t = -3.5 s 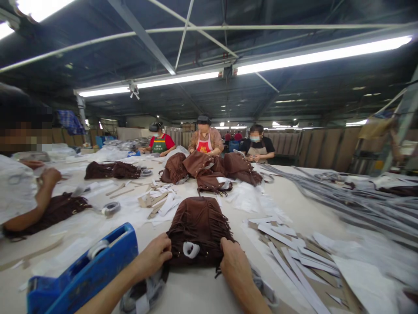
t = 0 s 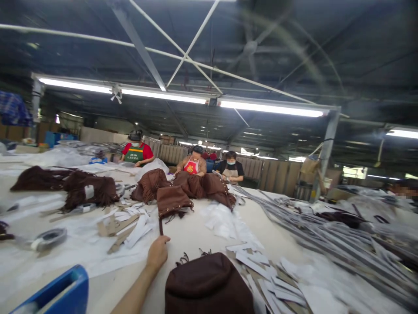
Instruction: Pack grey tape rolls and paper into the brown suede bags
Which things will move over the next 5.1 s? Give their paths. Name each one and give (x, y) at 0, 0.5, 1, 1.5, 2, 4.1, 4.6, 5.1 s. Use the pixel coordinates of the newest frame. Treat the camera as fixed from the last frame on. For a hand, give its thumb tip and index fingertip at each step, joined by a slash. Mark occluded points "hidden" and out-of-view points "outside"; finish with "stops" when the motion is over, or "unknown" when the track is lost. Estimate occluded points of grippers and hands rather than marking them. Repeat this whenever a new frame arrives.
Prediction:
brown suede bag with gold eyelets: hidden outside (211, 295) (200, 269) (199, 274) (199, 274) (199, 274) (187, 264)
long grey wrapped strap: hidden outside outside outside (239, 278) outside outside outside
left hand: (162, 242)/(170, 238) outside outside/(212, 283) (200, 305)/(226, 278) (265, 252)/(265, 261) outside outside/(249, 293) (212, 285)/(223, 274)

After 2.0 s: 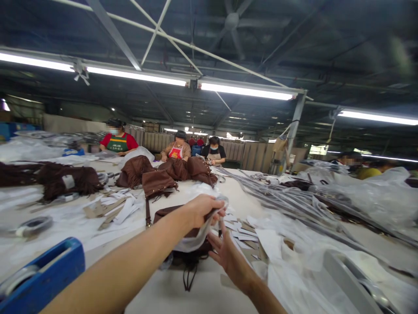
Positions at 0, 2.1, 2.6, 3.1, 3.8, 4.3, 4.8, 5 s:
brown suede bag with gold eyelets: (175, 225) (175, 225) (175, 225) (166, 225) (168, 225) (174, 223) stops
long grey wrapped strap: (206, 229) (233, 286) (222, 269) (212, 274) (219, 281) (225, 295) (233, 311) (238, 312)
left hand: (223, 208)/(223, 213) (216, 251)/(219, 257) (206, 271)/(216, 240) (191, 241)/(200, 233) (193, 246)/(199, 237) (221, 259)/(224, 269) (208, 246)/(214, 247) (208, 243)/(213, 244)

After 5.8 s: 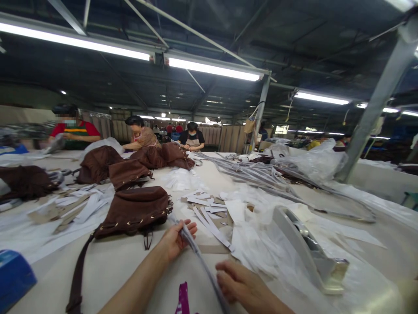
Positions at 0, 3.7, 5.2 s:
long grey wrapped strap: (204, 263) (138, 295) (123, 297)
right hand: (217, 274)/(213, 277) (200, 256)/(199, 260) (207, 262)/(198, 259)

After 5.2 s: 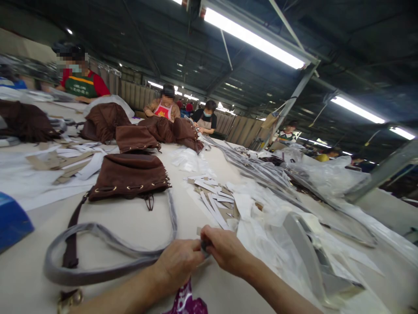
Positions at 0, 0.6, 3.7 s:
long grey wrapped strap: (124, 264) (138, 249) (169, 230)
left hand: (197, 260)/(205, 265) (201, 262)/(211, 265) (207, 273)/(211, 271)
right hand: (214, 249)/(205, 244) (217, 260)/(218, 274) unknown

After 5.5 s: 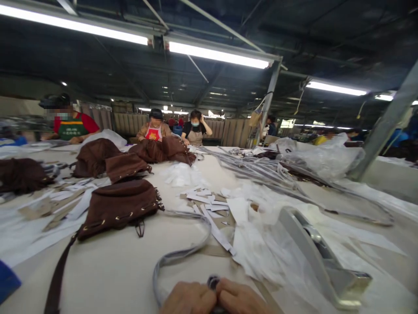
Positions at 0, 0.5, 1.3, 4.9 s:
long grey wrapped strap: (180, 257) (212, 290) (215, 295) (211, 291)
right hand: (218, 312)/(215, 312) outside outside unknown

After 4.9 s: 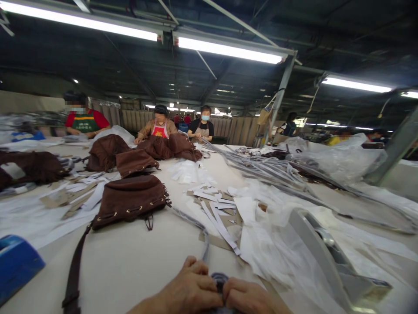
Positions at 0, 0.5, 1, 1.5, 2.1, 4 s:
long grey wrapped strap: (219, 286) (221, 293) (224, 286) (217, 277) (202, 274) (170, 250)
left hand: outside/(216, 309) (216, 307)/(213, 313) (225, 310)/(223, 309) (222, 302)/(211, 301) (199, 288)/(200, 294) (173, 266)/(173, 272)

